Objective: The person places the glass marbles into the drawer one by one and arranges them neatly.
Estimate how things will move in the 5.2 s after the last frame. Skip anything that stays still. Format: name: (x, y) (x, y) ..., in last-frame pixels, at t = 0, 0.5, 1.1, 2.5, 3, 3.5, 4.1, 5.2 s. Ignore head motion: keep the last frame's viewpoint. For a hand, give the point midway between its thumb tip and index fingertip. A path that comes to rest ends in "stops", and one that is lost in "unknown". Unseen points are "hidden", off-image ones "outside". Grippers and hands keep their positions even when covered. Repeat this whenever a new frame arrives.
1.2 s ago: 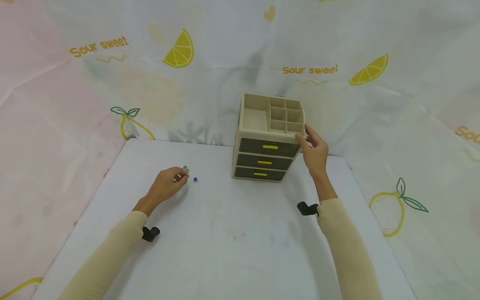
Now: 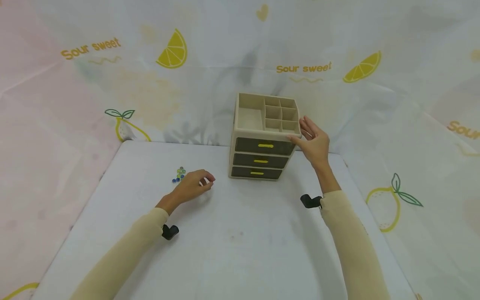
translucent gray drawer with yellow handle: (261, 161) (261, 161) (262, 161) (262, 167) (263, 180) stops
left hand: (208, 184) (225, 180) (254, 165) (258, 173) (261, 191) (260, 195) (221, 213) (171, 179)

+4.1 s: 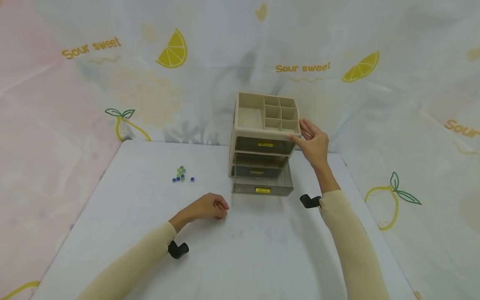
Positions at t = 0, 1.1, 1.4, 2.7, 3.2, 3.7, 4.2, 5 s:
blue glass marble: (174, 180) (174, 180) (175, 179) (206, 168) (226, 168) (246, 173) (249, 179) hidden
left hand: (222, 212) (171, 178) (171, 179) (202, 168) (222, 168) (241, 173) (243, 181) (242, 185)

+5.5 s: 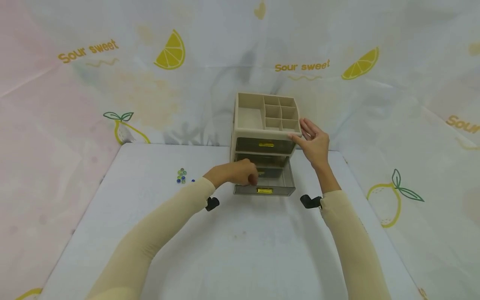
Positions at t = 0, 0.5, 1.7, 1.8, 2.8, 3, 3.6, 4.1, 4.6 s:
clear greenish glass marble: (182, 169) (182, 169) (182, 169) (182, 169) (183, 168) (183, 168) (189, 163) (203, 160) (208, 163)
left hand: (249, 184) (229, 161) (180, 169) (180, 170) (179, 169) (179, 169) (184, 163) (200, 160) (205, 163)

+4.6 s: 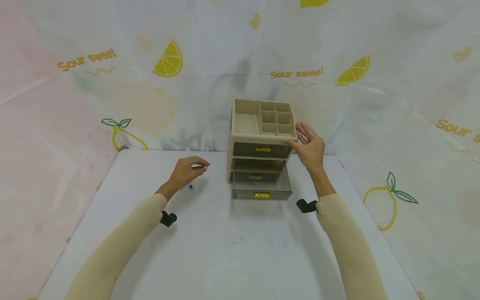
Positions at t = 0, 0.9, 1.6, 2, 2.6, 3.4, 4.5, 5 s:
clear greenish glass marble: (205, 167) (225, 165) (236, 168) (244, 172) (248, 177) (249, 186) hidden hidden
left hand: (202, 168) (221, 166) (233, 170) (241, 173) (245, 179) (246, 188) (241, 189) (237, 188)

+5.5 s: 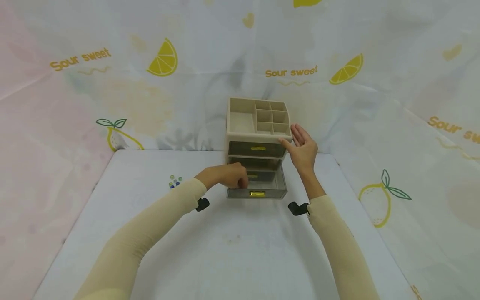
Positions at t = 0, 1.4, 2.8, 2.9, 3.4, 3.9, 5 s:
blue glass marble: hidden hidden (186, 184) (187, 183) (191, 181) (200, 180) (233, 172)
left hand: (238, 188) (187, 185) (183, 185) (184, 185) (188, 184) (198, 180) (230, 174)

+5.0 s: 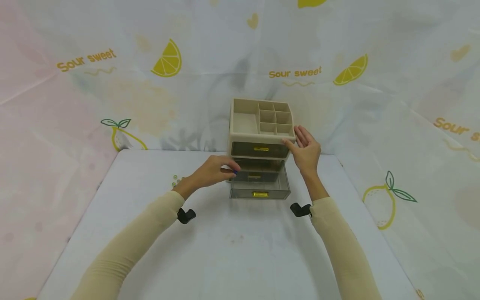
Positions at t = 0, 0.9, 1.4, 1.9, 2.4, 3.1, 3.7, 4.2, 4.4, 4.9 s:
blue glass marble: (236, 172) (247, 183) (247, 186) hidden hidden hidden hidden hidden hidden hidden
left hand: (233, 174) (245, 187) (242, 190) (242, 190) (246, 189) (209, 166) (172, 178) (170, 183) stops

